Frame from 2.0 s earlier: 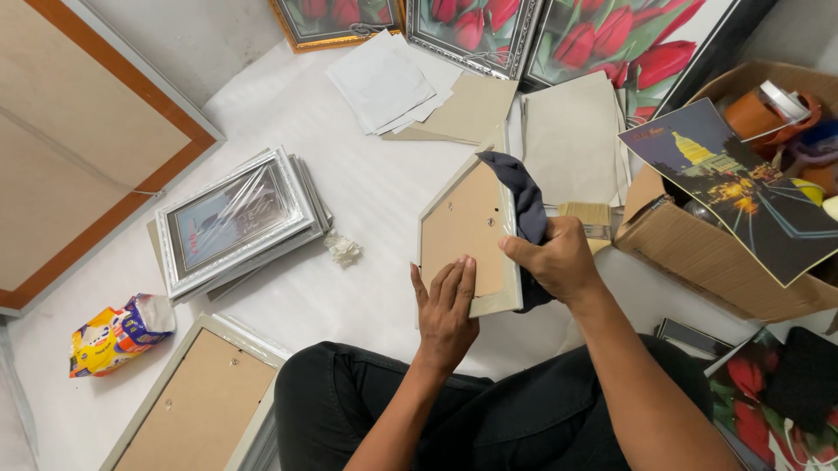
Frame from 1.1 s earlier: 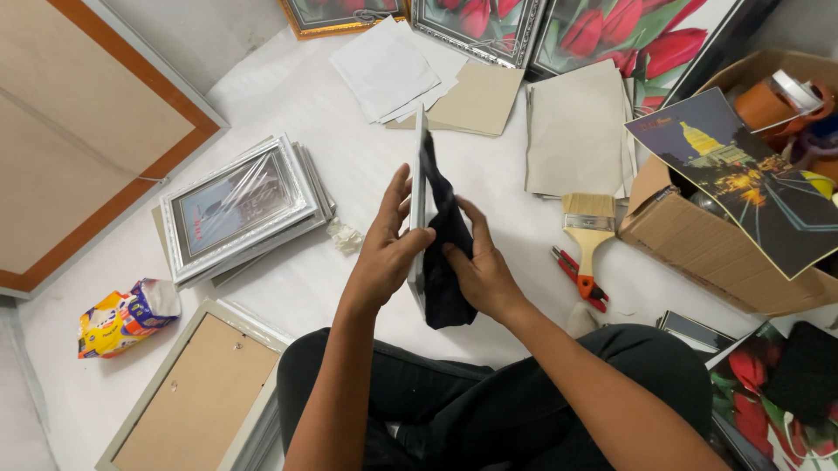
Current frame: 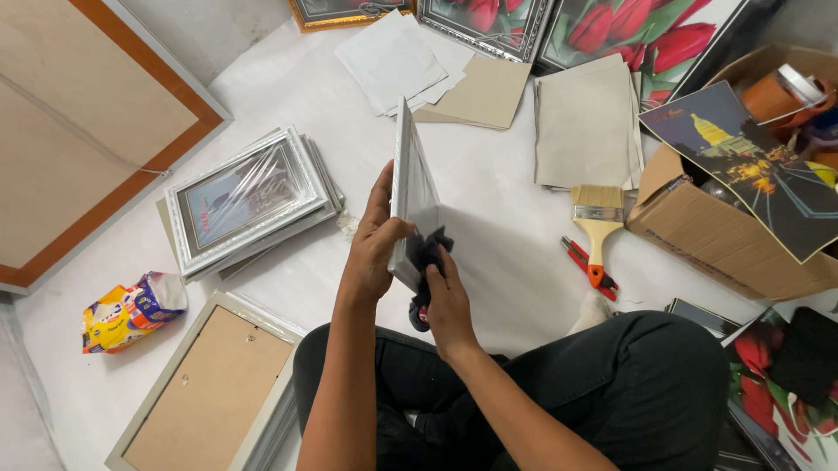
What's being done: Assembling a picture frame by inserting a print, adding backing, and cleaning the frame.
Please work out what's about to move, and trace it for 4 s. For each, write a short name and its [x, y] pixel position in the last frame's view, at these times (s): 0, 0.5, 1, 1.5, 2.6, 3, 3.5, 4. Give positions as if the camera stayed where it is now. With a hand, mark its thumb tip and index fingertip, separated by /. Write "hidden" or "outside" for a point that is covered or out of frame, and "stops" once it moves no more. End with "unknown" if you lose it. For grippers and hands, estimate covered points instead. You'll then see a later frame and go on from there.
silver-grey picture frame: [414, 194] [401, 204] [399, 206] [392, 182] [426, 204] [426, 219] [459, 216] [514, 235]
dark navy cloth: [427, 264] [424, 277] [427, 252] [404, 130] [443, 265] [472, 333] [594, 272] [594, 272]
left hand: [401, 229]/[387, 168] [381, 235]/[367, 173] [381, 233]/[367, 173] [397, 224]/[382, 159] [436, 234]/[417, 168] [429, 236]/[412, 171] [477, 257]/[452, 182] [583, 270]/[523, 201]
right hand: [432, 266]/[439, 243] [432, 267]/[436, 251] [436, 256]/[441, 242] [419, 159]/[417, 131] [457, 252]/[442, 228] [452, 304]/[458, 303] [519, 219]/[521, 222] [565, 229]/[556, 221]

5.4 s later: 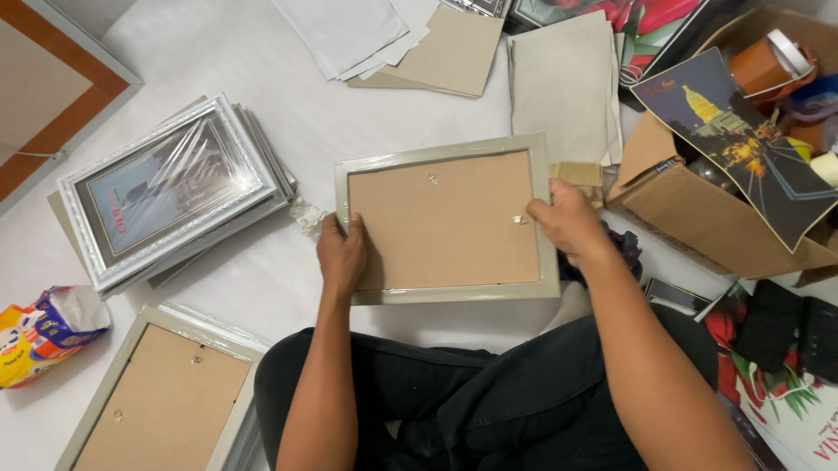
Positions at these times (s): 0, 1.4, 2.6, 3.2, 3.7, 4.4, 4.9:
silver-grey picture frame: [448, 220] [440, 240] [437, 246] [444, 250] stops
brown backing board: [444, 221] [440, 239] [439, 246] [447, 245] [447, 236] [449, 186] [422, 158]
left hand: [355, 215]/[349, 219] [359, 245]/[354, 245] [362, 259]/[346, 253] [363, 259]/[347, 251] [361, 249]/[339, 253] [350, 223]/[361, 208] [332, 202]/[349, 192]
right hand: [533, 209]/[528, 195] [506, 222]/[524, 198] [509, 240]/[517, 240] [515, 237]/[515, 238] [515, 213]/[516, 209] [561, 169]/[545, 171] [514, 182]/[510, 172]

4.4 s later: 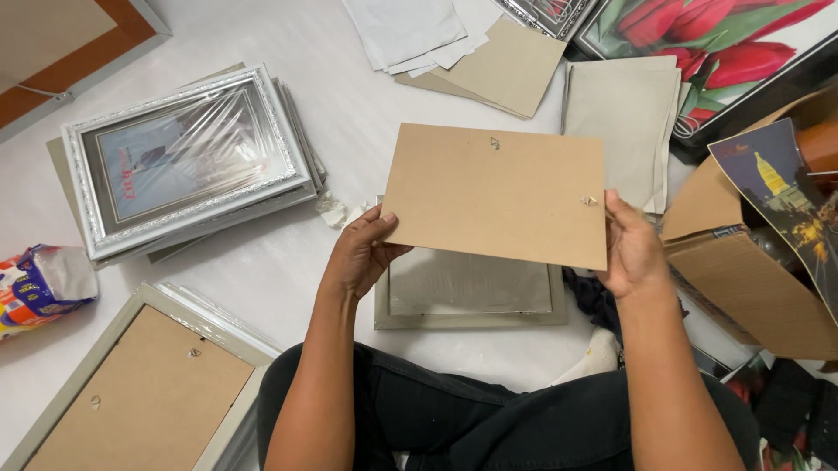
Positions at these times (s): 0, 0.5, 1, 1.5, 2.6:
silver-grey picture frame: [470, 266] [470, 266] [470, 266] [470, 266] [474, 241]
brown backing board: [496, 194] [473, 160] [423, 113] [415, 114] [415, 114]
left hand: [391, 217]/[400, 202] [375, 192]/[389, 183] [368, 178]/[379, 178] [391, 201]/[382, 192] [408, 258]/[379, 232]
right hand: [614, 196]/[596, 195] [562, 201]/[557, 189] [500, 135]/[500, 127] [493, 180]/[500, 163] [547, 259]/[552, 246]

